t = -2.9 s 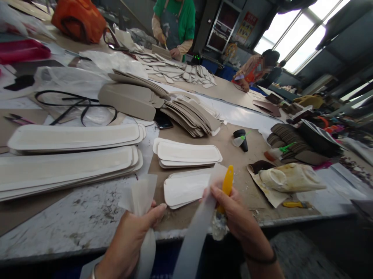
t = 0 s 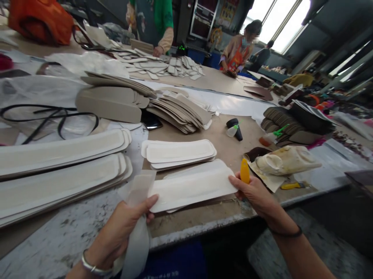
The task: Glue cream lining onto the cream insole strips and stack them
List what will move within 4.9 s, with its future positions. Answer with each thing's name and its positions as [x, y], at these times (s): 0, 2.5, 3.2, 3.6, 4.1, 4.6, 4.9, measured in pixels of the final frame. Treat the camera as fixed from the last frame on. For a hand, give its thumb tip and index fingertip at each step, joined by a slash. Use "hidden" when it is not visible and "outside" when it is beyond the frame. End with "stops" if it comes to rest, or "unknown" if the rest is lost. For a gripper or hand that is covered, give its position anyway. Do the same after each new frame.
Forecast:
yellow-handled glue brush: [245, 178] [223, 165] [205, 187] [244, 182] [214, 207] [178, 202] [195, 193]
bunch of translucent cream lining strips: [139, 213] [145, 197] [149, 204] [147, 200] [137, 204] [150, 210] [148, 217]
cream insole strip: [194, 188] [180, 152] stops
translucent cream lining strip: [194, 188] [180, 152] stops
left hand: [162, 195]/[153, 196] [164, 190]/[158, 198] [166, 196]/[154, 218] [163, 196]/[155, 219] [163, 200]/[154, 203] [170, 209]/[168, 202] [173, 212]/[170, 207]
right hand: [229, 177]/[234, 183] [225, 149]/[210, 163] [197, 183]/[199, 185] [236, 176]/[233, 179] [203, 199]/[200, 205] [157, 210]/[161, 213] [176, 193]/[182, 198]

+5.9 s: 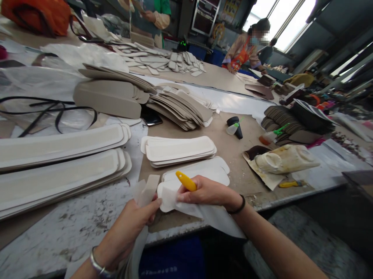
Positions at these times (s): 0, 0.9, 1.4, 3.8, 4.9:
yellow-handled glue brush: [188, 183] [176, 179] [178, 182] [237, 164] [210, 177]
bunch of translucent cream lining strips: [143, 205] [146, 205] [150, 200] [130, 182] [146, 195]
cream insole strip: [194, 186] [194, 186] [194, 186] [184, 168] [176, 146]
translucent cream lining strip: [204, 212] [200, 197] [199, 196] [183, 169] [176, 146]
left hand: [165, 196]/[156, 208] [167, 199]/[160, 204] [169, 193]/[157, 210] [153, 172]/[141, 181] [163, 192]/[154, 209]
right hand: [179, 199]/[181, 205] [178, 188]/[180, 189] [186, 191]/[187, 190] [223, 158]/[228, 163] [205, 167]/[202, 175]

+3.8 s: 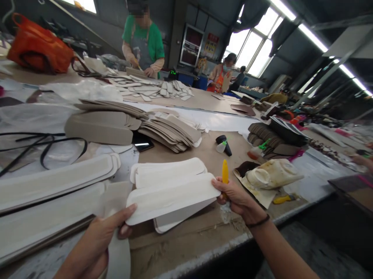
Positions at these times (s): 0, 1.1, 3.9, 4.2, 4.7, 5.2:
yellow-handled glue brush: [225, 186] [199, 204] [191, 214] [200, 212] [232, 201] [196, 237]
bunch of translucent cream lining strips: [115, 221] [133, 232] [124, 243] [127, 236] [129, 234] hidden
cream insole strip: [172, 198] [165, 173] stops
translucent cream lining strip: [172, 198] [165, 173] stops
left hand: [140, 206]/[128, 217] [152, 227]/[142, 250] [147, 231]/[144, 252] [148, 232]/[142, 257] [147, 230]/[142, 258] unknown
right hand: [211, 181]/[218, 186] [192, 195]/[192, 202] [180, 210]/[184, 213] [190, 207]/[192, 210] [223, 196]/[220, 197] [186, 235]/[183, 235]

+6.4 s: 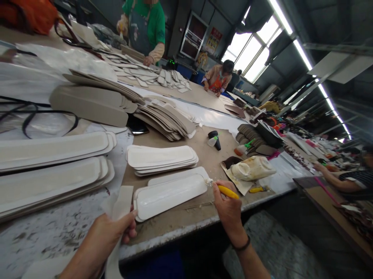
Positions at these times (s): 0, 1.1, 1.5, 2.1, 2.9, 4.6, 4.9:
yellow-handled glue brush: [223, 189] [170, 209] [174, 206] [164, 188] [155, 191] [212, 183] [221, 189]
bunch of translucent cream lining strips: [118, 213] [130, 225] [134, 224] [117, 222] [126, 209] [126, 209] [121, 225]
translucent cream lining strip: hidden hidden hidden [166, 219] [173, 224] [171, 199] [177, 196]
left hand: [141, 208]/[134, 225] [158, 216]/[156, 211] [161, 215]/[157, 212] [144, 201]/[138, 210] [150, 200]/[136, 220] [147, 206]/[136, 226] [141, 197]/[134, 220]
right hand: [215, 184]/[214, 185] [150, 206]/[157, 213] [158, 198]/[162, 203] [157, 198]/[165, 204] [157, 199]/[161, 199] [208, 184]/[207, 187] [207, 183]/[213, 186]

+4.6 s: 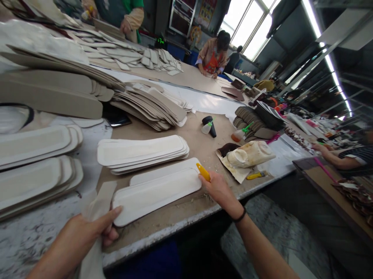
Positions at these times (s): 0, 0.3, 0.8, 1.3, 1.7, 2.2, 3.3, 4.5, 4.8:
yellow-handled glue brush: [205, 174] [213, 181] [206, 186] [201, 170] [205, 144] [159, 190] [184, 203] [132, 210] [124, 207]
bunch of translucent cream lining strips: [97, 215] [83, 239] [70, 224] [57, 209] [76, 216] [84, 235] [94, 225] [80, 245] [76, 249]
cream insole strip: [157, 196] [158, 196] [142, 202] [138, 183] [142, 153] stops
translucent cream lining strip: [157, 196] [161, 195] [143, 202] [139, 183] [142, 153] stops
left hand: [125, 209]/[113, 232] [110, 203]/[106, 229] unknown
right hand: [200, 175]/[200, 179] [197, 176]/[205, 178] [191, 177]/[198, 183] [186, 162]/[193, 167] [191, 140]/[193, 153] [151, 182]/[156, 189] [176, 194]/[173, 197] [107, 219]/[118, 223] [90, 225]/[102, 231]

